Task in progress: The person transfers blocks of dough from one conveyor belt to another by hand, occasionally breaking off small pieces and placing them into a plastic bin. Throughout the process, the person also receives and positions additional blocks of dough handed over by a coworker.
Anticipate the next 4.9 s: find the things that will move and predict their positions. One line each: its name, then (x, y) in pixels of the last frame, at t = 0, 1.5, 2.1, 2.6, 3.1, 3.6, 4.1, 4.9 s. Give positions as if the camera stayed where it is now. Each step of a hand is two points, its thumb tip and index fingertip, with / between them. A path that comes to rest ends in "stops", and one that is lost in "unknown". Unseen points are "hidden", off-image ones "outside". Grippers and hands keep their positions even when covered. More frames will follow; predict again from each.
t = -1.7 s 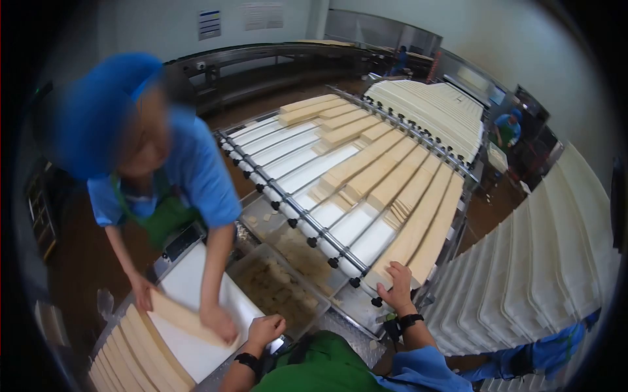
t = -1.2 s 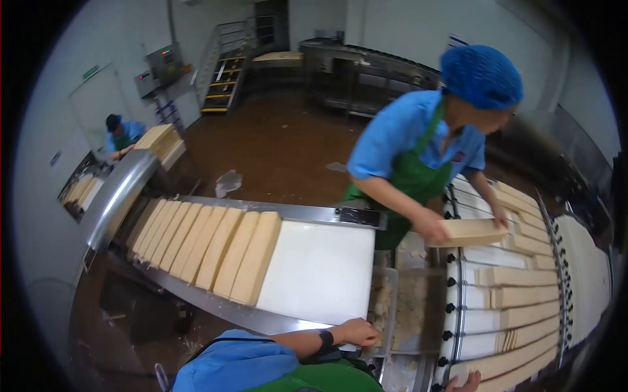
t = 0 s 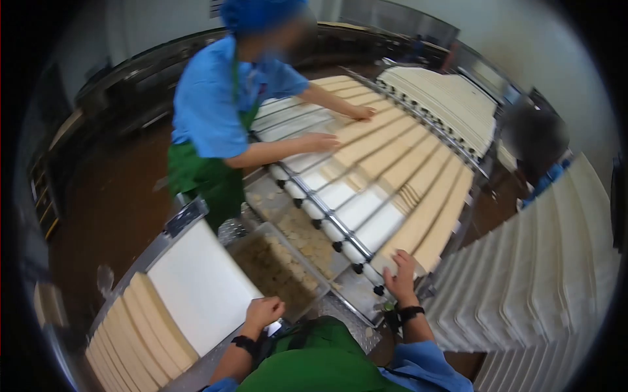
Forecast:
long pale dough block: (408, 232) (412, 234) (413, 232) (413, 231) (419, 223) (421, 214) hidden hidden
long pale dough block: hidden (155, 330) (155, 330) (155, 330) (155, 330) (155, 330) (142, 341) (140, 334)
left hand: (283, 304)/(277, 307) (284, 305)/(277, 308) (283, 303)/(276, 307) (282, 303)/(275, 307) (282, 303)/(277, 307) (282, 303)/(278, 304) (170, 339)/(164, 340) (189, 353)/(166, 357)
right hand: (386, 269)/(394, 257) (390, 267)/(389, 258) (391, 269)/(385, 260) (387, 265)/(384, 255) (373, 262)/(385, 241) (377, 258)/(389, 240) (301, 269)/(297, 260) (132, 302)/(131, 283)

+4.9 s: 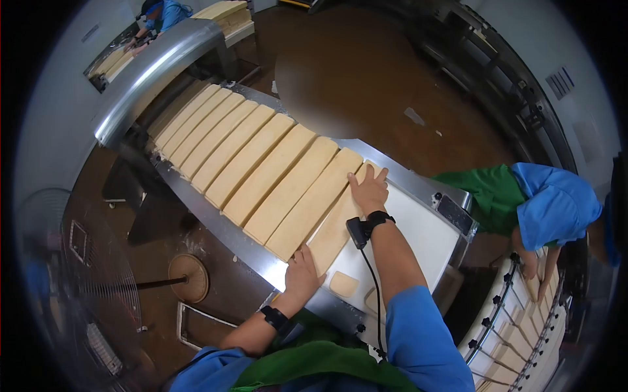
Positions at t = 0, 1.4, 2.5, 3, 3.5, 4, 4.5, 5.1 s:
long pale dough block: (339, 223) outside outside (499, 379) stops
long pale dough block: (290, 189) (290, 189) (290, 189) (325, 209) (325, 214) (391, 264) (479, 349) (498, 375)
small dough slices: hidden (468, 386) (453, 343) hidden hidden hidden hidden hidden
left hand: (324, 276)/(302, 245) outside/(473, 387) (448, 347)/(461, 334) (301, 269)/(277, 250) (311, 271)/(288, 244) (350, 300)/(344, 271) (443, 347)/(465, 327) (477, 365)/(488, 359)
right hand: (351, 176)/(371, 166) (488, 382)/(482, 385) (482, 365)/(492, 365) (424, 279)/(429, 274) (341, 174)/(359, 160) (418, 236)/(443, 236) (494, 350)/(494, 360) (496, 364)/(498, 370)

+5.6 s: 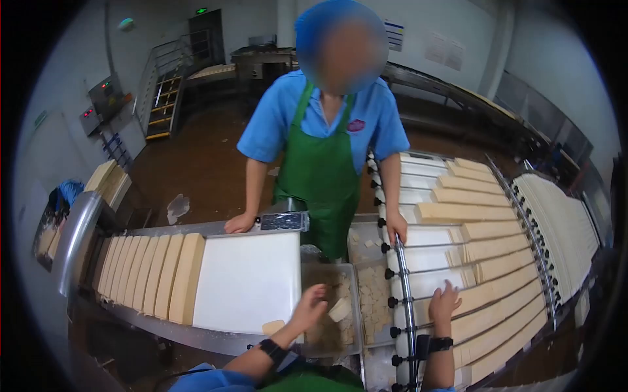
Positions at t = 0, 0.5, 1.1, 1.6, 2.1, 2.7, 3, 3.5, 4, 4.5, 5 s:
long pale dough block: (478, 296) (452, 308) (452, 308) (452, 308) (452, 308) (452, 308) (452, 308) hidden hidden hidden hidden
long pale dough block: (186, 277) (194, 276) (206, 282) (242, 288) (338, 291) (414, 283) (420, 282) (446, 280) (476, 274) stops
long pale dough block: (156, 274) (156, 274) (156, 274) (156, 274) (156, 274) (156, 274) (156, 274) (156, 274) (156, 274) (186, 274) (183, 276)
small dough slices: hidden hidden hidden hidden hidden (396, 282) (409, 283) (405, 280) hidden hidden hidden
left hand: (324, 303)/(322, 285) (191, 320)/(170, 313) (198, 319)/(176, 307) (210, 322)/(196, 302) (290, 313)/(285, 285) (395, 294)/(401, 272) (408, 294)/(414, 274) (399, 285)/(407, 274) (266, 293)/(266, 287) (189, 309)/(167, 306) (192, 309)/(170, 301)
right hand: (437, 290)/(446, 283) (280, 272)/(283, 268) (187, 251)/(194, 236) (231, 252)/(252, 239) (372, 269)/(398, 270) (466, 268)/(469, 274) (472, 269)/(475, 272) (426, 276)/(436, 263) (386, 277)/(388, 263) (247, 268)/(250, 263) (179, 249)/(188, 234)

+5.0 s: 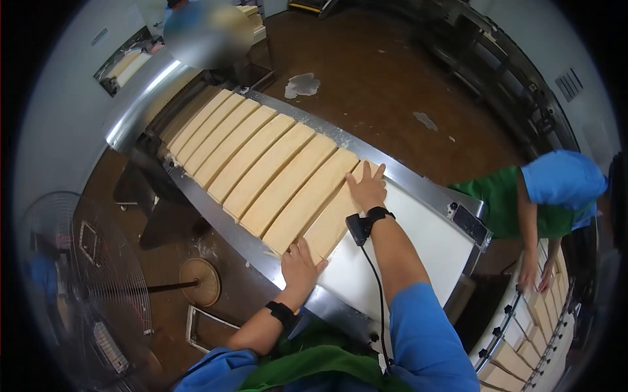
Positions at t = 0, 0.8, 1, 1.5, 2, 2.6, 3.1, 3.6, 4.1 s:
long pale dough block: (337, 214) (468, 316) (499, 333) (512, 330) (515, 336) (527, 349) stops
small dough slices: hidden hidden hidden (516, 325) (517, 328) (498, 332) hidden hidden hidden
left hand: (325, 263)/(299, 238) (435, 329)/(446, 307) (478, 339)/(497, 323) (510, 330)/(522, 319) (512, 333)/(521, 324) (494, 333)/(504, 323) (428, 356)/(434, 355) (417, 359)/(418, 356) (419, 357)/(416, 354)
right hand: (349, 176)/(369, 163) (498, 316)/(506, 325) (521, 339)/(522, 348) (526, 341)/(520, 344) (525, 346)/(524, 347) (516, 331)/(518, 325) (514, 328)/(514, 326) (490, 333)/(490, 330) (489, 332)/(488, 333)

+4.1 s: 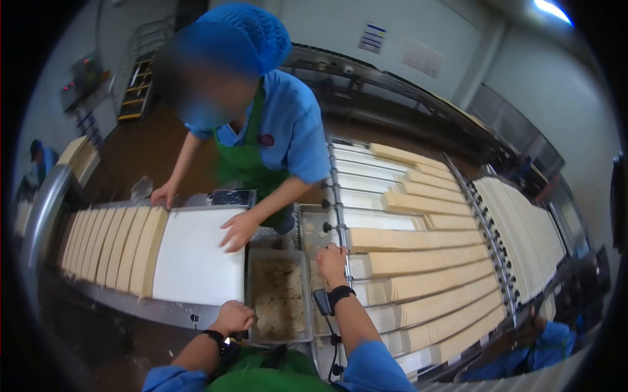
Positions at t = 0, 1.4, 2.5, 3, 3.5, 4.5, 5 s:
long pale dough block: (132, 249) (132, 249) (132, 249) (132, 249) (132, 249) (150, 249) (150, 251)
left hand: (251, 317)/(247, 317) (248, 318)/(244, 316) (247, 316)/(241, 316) (247, 316)/(243, 315) (246, 319)/(243, 317) (156, 297)/(138, 287) (160, 295)/(140, 280)
right hand: (318, 257)/(318, 259) (318, 257)/(315, 259) (316, 257)/(315, 258) (316, 257)/(314, 259) (314, 259)/(313, 261) (210, 254)/(217, 241) (152, 219)/(163, 207)

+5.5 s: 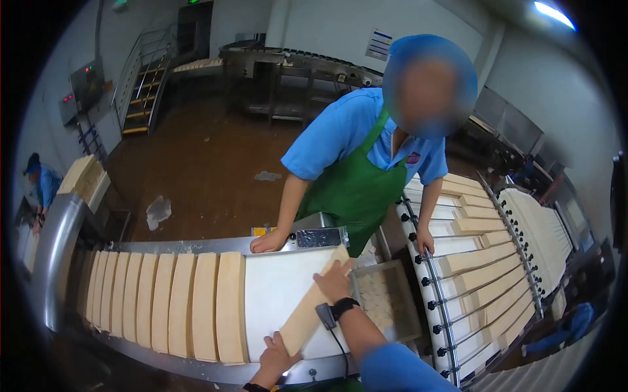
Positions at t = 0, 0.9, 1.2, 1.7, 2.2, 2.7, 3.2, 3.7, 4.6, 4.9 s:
long pale dough block: (313, 303) (500, 356) (514, 344) (504, 351) (532, 350) stops
small dough slices: hidden hidden (474, 371) (457, 342) hidden hidden hidden hidden hidden hidden
small square dough piece: hidden hidden (290, 360) (290, 360) (290, 360) (290, 360) (290, 360) (290, 360) (290, 360) (315, 350)
left hand: (300, 356)/(274, 333) outside/(462, 385) (464, 377)/(477, 372) (450, 348)/(464, 335) (367, 341)/(367, 336) (371, 350)/(369, 347) (370, 350)/(364, 351) (368, 351)/(364, 351) (342, 358)/(340, 355) (305, 360)/(305, 346)
right hand: (316, 277)/(340, 263) (490, 347)/(492, 348) (500, 342)/(505, 342) (490, 345)/(501, 340) (430, 309)/(435, 297) (426, 307)/(428, 301) stops

